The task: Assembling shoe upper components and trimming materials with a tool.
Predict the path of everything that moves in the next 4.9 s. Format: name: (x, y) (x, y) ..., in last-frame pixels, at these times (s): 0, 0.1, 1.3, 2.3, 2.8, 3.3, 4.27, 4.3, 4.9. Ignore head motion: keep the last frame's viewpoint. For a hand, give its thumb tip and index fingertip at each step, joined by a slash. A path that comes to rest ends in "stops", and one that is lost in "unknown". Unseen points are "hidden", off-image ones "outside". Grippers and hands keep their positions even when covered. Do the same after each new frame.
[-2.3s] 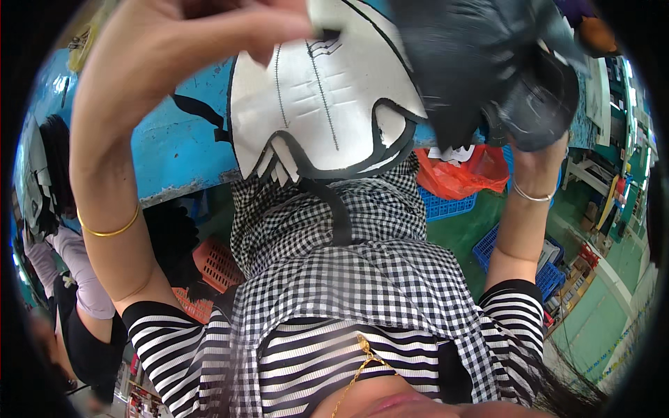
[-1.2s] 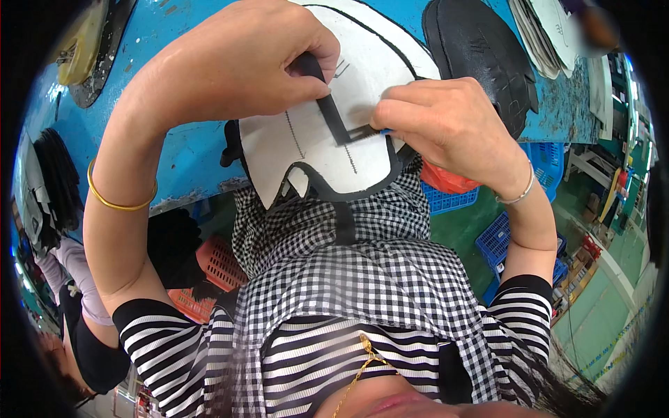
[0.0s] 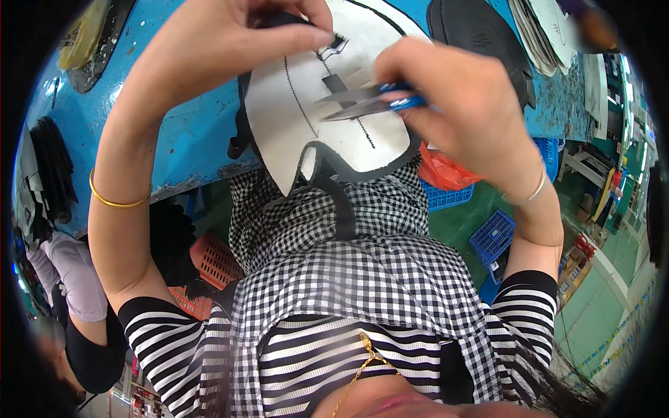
blue-handled thread snips: (374, 100) (317, 140) (372, 98) (359, 119) (415, 99) (461, 87) (359, 51) (359, 48) (355, 54)
long black tape strip: (282, 21) (220, 118) (313, 59) (203, 94) (205, 109) (319, 84) (305, 47) (299, 41) (191, 101)
black shoe upper with white lining: (329, 94) (316, 85) (478, 32) (478, 32) hidden hidden hidden hidden hidden
black shoe upper with white lining: hidden hidden (334, 90) (319, 77) (478, 60) (496, 40) stops
black shoe upper with white lining: hidden hidden hidden hidden (336, 94) (336, 94) (336, 94) (336, 94) (314, 60)
left hand: (308, 44)/(302, 34) (270, 19)/(262, 18) (307, 60)/(294, 45) (276, 17)/(273, 19) (280, 39)/(271, 39) (317, 89)/(312, 74) (300, 57)/(293, 44) (297, 60)/(292, 47) (251, 0)/(245, 6)
right hand: (390, 99)/(384, 73) (353, 128)/(348, 110) (396, 91)/(391, 76) (382, 108)/(367, 76) (523, 62)/(518, 36) (443, 93)/(442, 73) (357, 68)/(369, 40) (359, 64)/(368, 39) (351, 75)/(343, 48)

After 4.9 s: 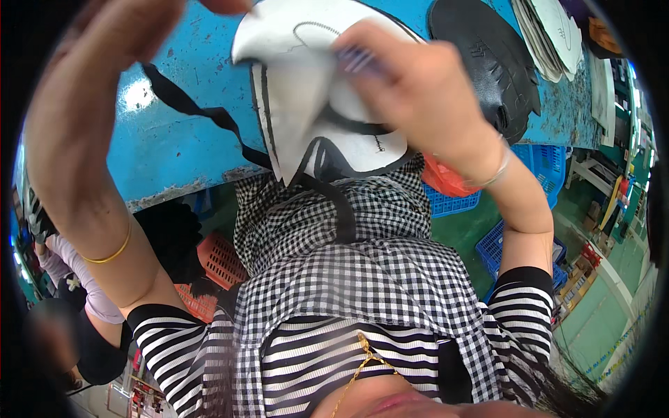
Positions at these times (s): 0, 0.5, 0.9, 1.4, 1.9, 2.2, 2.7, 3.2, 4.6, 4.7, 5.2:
blue-handled thread snips: (358, 63) (566, 86) (371, 120) (385, 79) (391, 75) (332, 140) (562, 80) (464, 156) (427, 53) (415, 69) (360, 100)
long black tape strip: (199, 110) (343, 108) (324, 81) (328, 71) (256, 95) (197, 101) (333, 112) (377, 173) (305, 76) (308, 72) (305, 65)
black shoe upper with white lining: (319, 68) (478, 75) (478, 75) (478, 75) (478, 75) (478, 75) hidden hidden hidden hidden hidden
black shoe upper with white lining: hidden (345, 108) (345, 108) (345, 108) (345, 108) (340, 87) (491, 75) (470, 23) stops
left hand: (253, 15)/(248, 19) (337, 110)/(338, 98) (321, 82)/(312, 66) (326, 78)/(318, 63) (305, 58)/(301, 56) unknown
right hand: (354, 83)/(346, 57) (552, 90)/(546, 75) (394, 122)/(387, 109) (388, 88)/(393, 68) (384, 92)/(394, 71) (353, 141)/(361, 117) (548, 80)/(542, 63) (419, 173)/(414, 167) (416, 64)/(421, 55) (406, 76)/(411, 64) (381, 97)/(372, 84)

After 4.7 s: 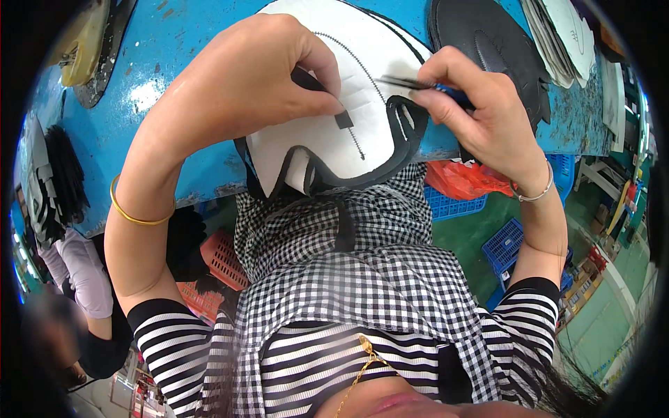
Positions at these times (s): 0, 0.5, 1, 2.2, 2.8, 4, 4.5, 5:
blue-handled thread snips: (429, 88) (370, 120) (367, 66) (580, 95) (385, 112) hidden (468, 102) (364, 134)
long black tape strip: (316, 88) (313, 82) (312, 64) (326, 88) (322, 78) (229, 157) (314, 96) (316, 96)
black shoe upper with white lining: hidden hidden hidden (350, 106) (350, 106) (460, 67) (481, 58) (481, 58)
left hand: (324, 105)/(320, 94) (314, 92)/(295, 80) (313, 78)/(305, 64) (336, 105)/(327, 95) (316, 83)/(302, 69) (276, 67)/(276, 57) (322, 107)/(316, 99) (312, 93)/(298, 76)
right hand: (419, 96)/(425, 83) (392, 116)/(383, 105) (361, 85)/(374, 56) (570, 102)/(562, 92) (404, 109)/(392, 95) (470, 66)/(464, 34) (465, 111)/(465, 96) (386, 122)/(382, 110)

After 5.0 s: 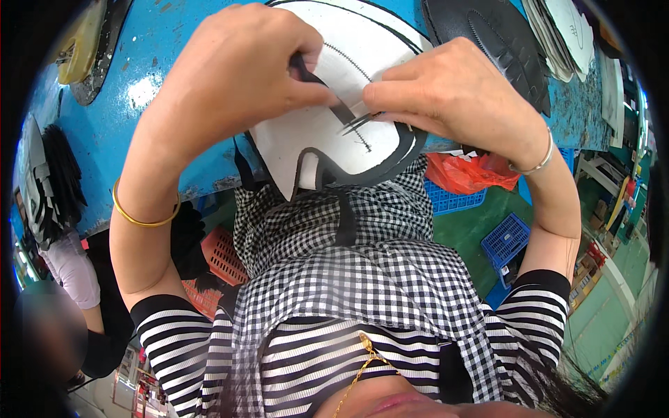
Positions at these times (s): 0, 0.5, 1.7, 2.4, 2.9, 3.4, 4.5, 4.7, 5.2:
blue-handled thread snips: (364, 119) (367, 59) hidden (377, 122) (360, 76) (365, 57) (415, 56) (425, 56) (404, 97)
long black tape strip: (316, 82) (307, 73) (286, 58) (337, 95) (321, 75) (316, 60) (217, 142) (197, 143) (246, 99)
black shoe upper with white lining: (334, 104) (334, 104) (493, 72) (482, 41) (482, 41) (482, 41) hidden hidden hidden
black shoe upper with white lining: hidden hidden (342, 104) (342, 104) (342, 104) (342, 104) (490, 67) (487, 59) (507, 71)
black shoe upper with white lining: hidden hidden hidden hidden hidden hidden hidden (321, 62) (336, 83)
left hand: (311, 78)/(298, 62) (300, 77)/(290, 63) (301, 78)/(294, 69) (330, 92)/(307, 77) (321, 76)/(311, 62) (315, 71)/(307, 62) (246, 2)/outside (180, 9)/(189, 7) (272, 115)/(270, 104)
right hand: (386, 108)/(382, 95) (365, 75)/(382, 50) (562, 67)/(546, 30) (403, 112)/(392, 100) (375, 86)/(370, 69) (354, 66)/(376, 47) (549, 85)/(558, 57) (388, 81)/(368, 58) (577, 97)/(568, 78)

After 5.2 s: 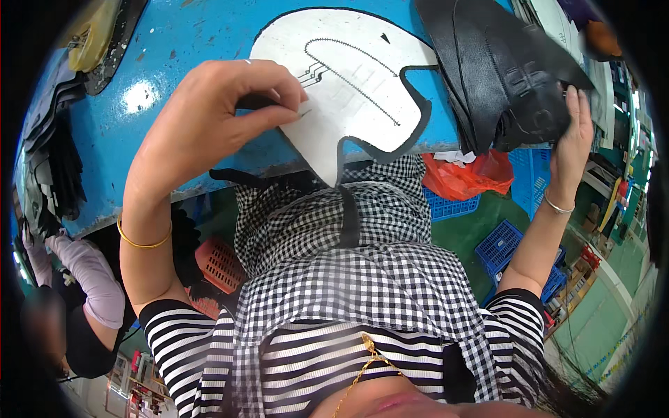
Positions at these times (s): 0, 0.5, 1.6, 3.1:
blue-handled thread snips: (408, 103) (389, 141) (353, 88) (583, 111)
long black tape strip: (256, 101) (279, 89) (310, 81) (280, 171)
black shoe upper with white lining: (502, 78) (487, 78) (487, 78) hidden
black shoe upper with white lining: (345, 89) (345, 89) (345, 89) (587, 60)
left hand: (282, 118)/(281, 107) (316, 104)/(313, 98) (311, 89)/(302, 75) (295, 186)/(296, 172)
right hand: (569, 101)/(560, 83) (396, 154)/(397, 128) (369, 96)/(365, 79) (585, 100)/(606, 86)

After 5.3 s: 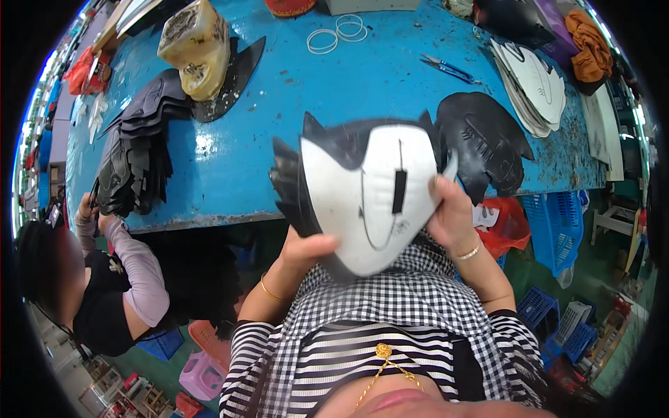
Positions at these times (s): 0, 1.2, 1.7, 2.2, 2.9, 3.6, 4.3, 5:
stack of white-lined shoe uppers: (366, 196) (372, 198) (294, 148) (294, 148) (294, 148) (294, 148) (284, 152) (420, 156)
stack of black shoe uppers: (481, 141) (481, 141) (484, 128) (425, 203) (393, 215) (409, 157) (420, 153) hidden
left hand: (325, 242)/(338, 189) (358, 215)/(328, 165) (253, 153)/(210, 120) (382, 196)/(389, 171) (336, 243)/(345, 185) (359, 189)/(334, 137) (249, 159)/(252, 155) (390, 168)/(347, 125)
right hand: (431, 183)/(403, 160) (427, 183)/(424, 171) (493, 155)/(487, 132) (465, 209)/(476, 185) (450, 217)/(448, 195) (447, 154)/(450, 133) (350, 195)/(340, 174) (461, 183)/(471, 147)

